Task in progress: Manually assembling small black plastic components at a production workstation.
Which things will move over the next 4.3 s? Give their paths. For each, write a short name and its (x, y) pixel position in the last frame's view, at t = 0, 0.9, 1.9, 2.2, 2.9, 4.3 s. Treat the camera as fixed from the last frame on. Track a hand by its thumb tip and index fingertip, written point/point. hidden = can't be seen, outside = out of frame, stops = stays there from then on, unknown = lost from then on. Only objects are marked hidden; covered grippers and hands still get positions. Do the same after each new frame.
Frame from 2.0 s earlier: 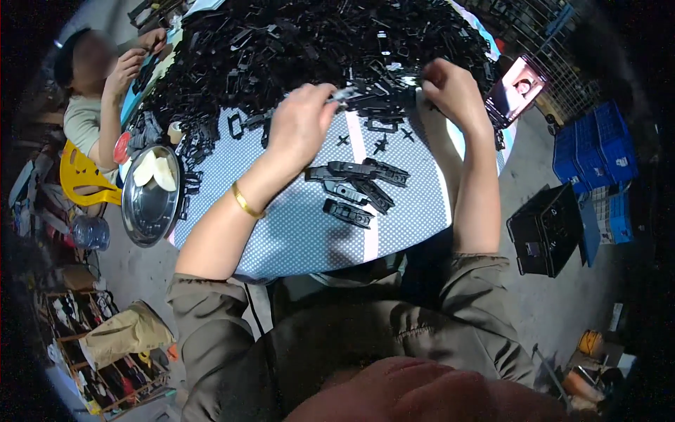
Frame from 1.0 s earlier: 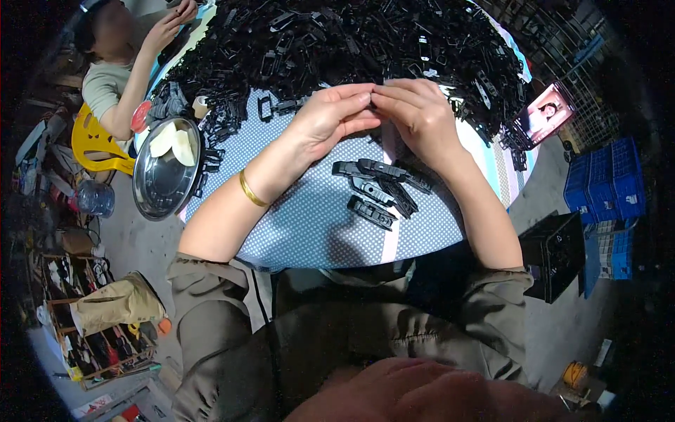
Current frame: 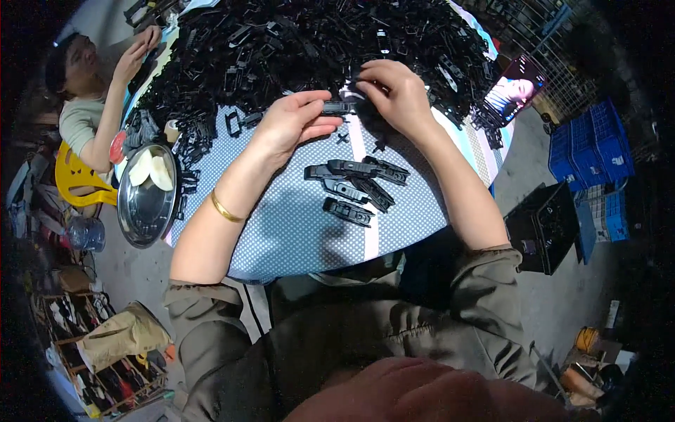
long black plastic buckle body: (335, 108) (335, 107) (338, 102) (336, 94) (346, 160) (346, 160)
left hand: (322, 101)/(328, 96) (327, 105)/(336, 94) (340, 111)/(338, 83) (330, 98)/(332, 71) (359, 139)/(359, 132) (321, 99)/(328, 94)
right hand: (361, 86)/(364, 74) (346, 106)/(353, 99) (343, 104)/(348, 93) (350, 105)/(345, 98) (424, 71)/(428, 56) (371, 95)/(362, 78)

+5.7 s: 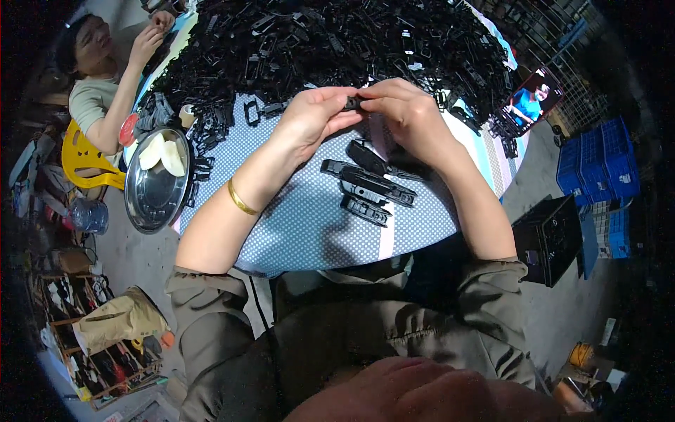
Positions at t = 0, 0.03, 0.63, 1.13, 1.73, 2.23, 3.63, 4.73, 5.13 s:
long black plastic buckle body: (354, 103) (355, 103) (356, 97) (352, 82) (362, 97) (357, 98) (408, 184) stops
long black plastic buckle body: hidden hidden hidden hidden hidden hidden (375, 95) (350, 81) (355, 98)
left hand: (346, 94)/(360, 95) (345, 94)/(359, 94) (347, 90)/(359, 83) (331, 81)/(339, 76) (350, 94)/(359, 84) (359, 98)/(360, 88) (353, 105)/(364, 95) (339, 76)/(348, 76) (347, 80)/(363, 85)
right hand: (386, 113)/(368, 103) (387, 112)/(370, 102) (375, 101)/(362, 79) (397, 105)/(406, 99) (379, 93)/(378, 87) (372, 97)/(376, 91) (430, 110)/(419, 92) (435, 84)/(436, 74) (383, 105)/(374, 92)

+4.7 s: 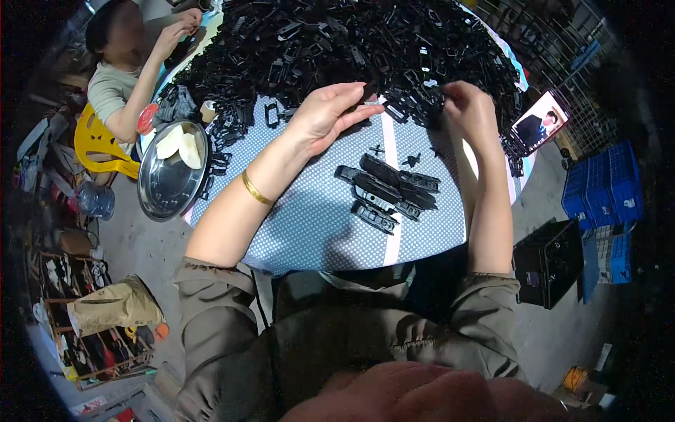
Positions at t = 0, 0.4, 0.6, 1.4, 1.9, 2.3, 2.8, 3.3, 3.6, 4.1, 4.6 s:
long black plastic buckle body: (367, 93) (370, 109) (372, 107) (374, 97) (378, 109) (378, 108) (379, 106) (368, 105) (375, 102) (379, 101) (372, 205)
left hand: (358, 87)/(366, 88) (364, 92)/(379, 98) (363, 113)/(375, 96) (361, 96)/(368, 85) (362, 101)/(373, 98) (365, 102)/(378, 101) (362, 101)/(371, 98) (371, 105)/(367, 96) (371, 101)/(371, 93) (374, 101)/(381, 88) (381, 147)/(380, 145)
right hand: (447, 101)/(448, 91) (397, 118)/(389, 105) (400, 116)/(393, 104) (452, 76)/(448, 69) (419, 119)/(423, 102) (396, 104)/(394, 95) (397, 109)/(399, 96) (389, 113)/(390, 99) (390, 115)/(396, 92) (396, 112)/(390, 106) (402, 113)/(408, 99)

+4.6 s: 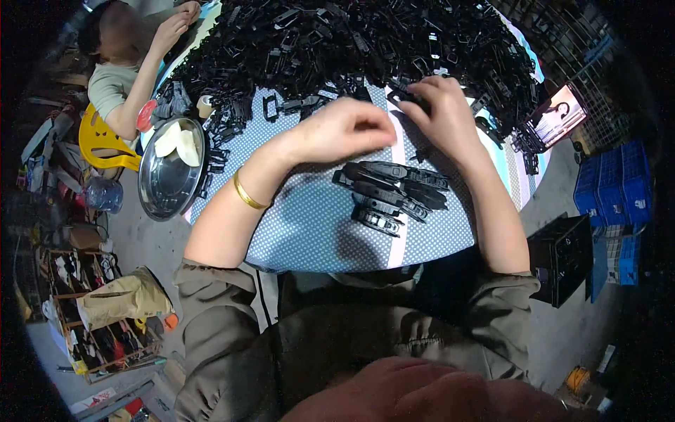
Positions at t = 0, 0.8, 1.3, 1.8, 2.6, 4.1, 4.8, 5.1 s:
long black plastic buckle body: hidden hidden (365, 95) (362, 90) (376, 95) (366, 89) (376, 95) (382, 108)
left hand: (386, 142)/(386, 139) (374, 139)/(382, 129) (381, 109)/(377, 95) (369, 93)/(366, 80) (371, 99)/(377, 81) (361, 86)/(365, 79) (357, 87)/(370, 83) (372, 100)/(385, 92)
right hand: (409, 104)/(416, 88) (432, 83)/(434, 65) (375, 116)/(370, 75) (447, 88)/(453, 76) (394, 116)/(385, 88) (457, 69)/(462, 77) (428, 97)/(425, 83) (398, 110)/(396, 95)

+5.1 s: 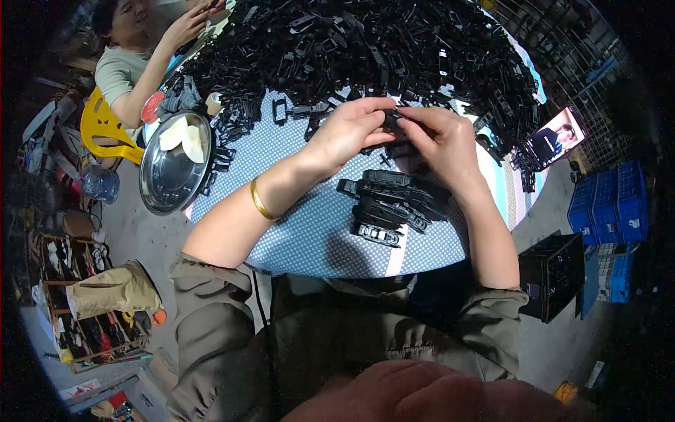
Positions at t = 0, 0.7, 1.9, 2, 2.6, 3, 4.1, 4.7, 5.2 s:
long black plastic buckle body: (390, 120) (396, 120) (385, 162) stops
long black plastic buckle body: hidden hidden (401, 92) (395, 95) (361, 93) (384, 109) (378, 110) (372, 94) (389, 115)
left hand: (382, 111)/(395, 105) (393, 122)/(397, 99) (387, 110)/(387, 85) (386, 110)/(387, 84) (369, 97)/(373, 87) (383, 110)/(388, 94) (387, 111)/(390, 94) (358, 85)/(366, 79) (381, 110)/(391, 100)
right hand: (406, 124)/(405, 108) (409, 124)/(403, 103) (421, 106)/(424, 87) (413, 110)/(415, 91) (443, 121)/(447, 109) (409, 111)/(405, 103) (403, 119)/(404, 102) (407, 119)/(404, 98) (406, 109)/(403, 96)

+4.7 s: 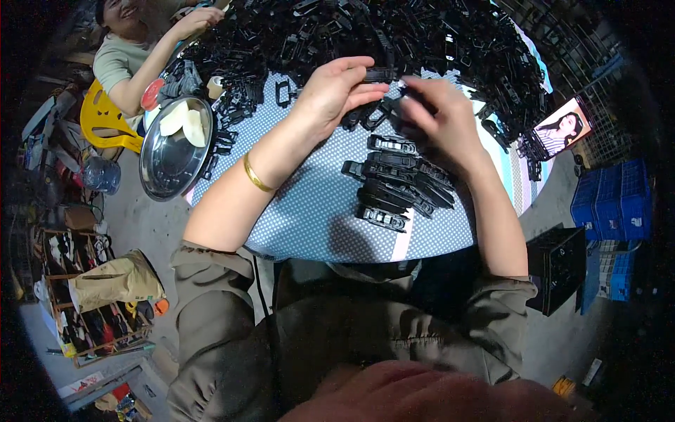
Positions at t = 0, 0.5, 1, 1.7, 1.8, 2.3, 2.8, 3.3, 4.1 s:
long black plastic buckle body: (378, 75) (395, 95) (398, 96) (394, 87) (396, 88) (414, 177) stops
long black plastic buckle body: hidden hidden hidden hidden hidden (419, 97) (434, 69) (454, 61) (392, 99)
left hand: (362, 67)/(370, 61) (386, 92)/(396, 83) (398, 102)/(401, 85) (396, 90)/(401, 71) (399, 89)/(408, 72) (411, 155)/(420, 141) (449, 64)/(439, 53) (446, 55)/(453, 55) (374, 92)/(388, 95)
right hand: (412, 101)/(409, 80) (412, 91)/(408, 79) (407, 97)/(409, 75) (411, 100)/(404, 87) (423, 92)/(409, 86) (422, 108)/(429, 91) (434, 73)/(431, 64) (451, 64)/(460, 58) (401, 104)/(406, 87)

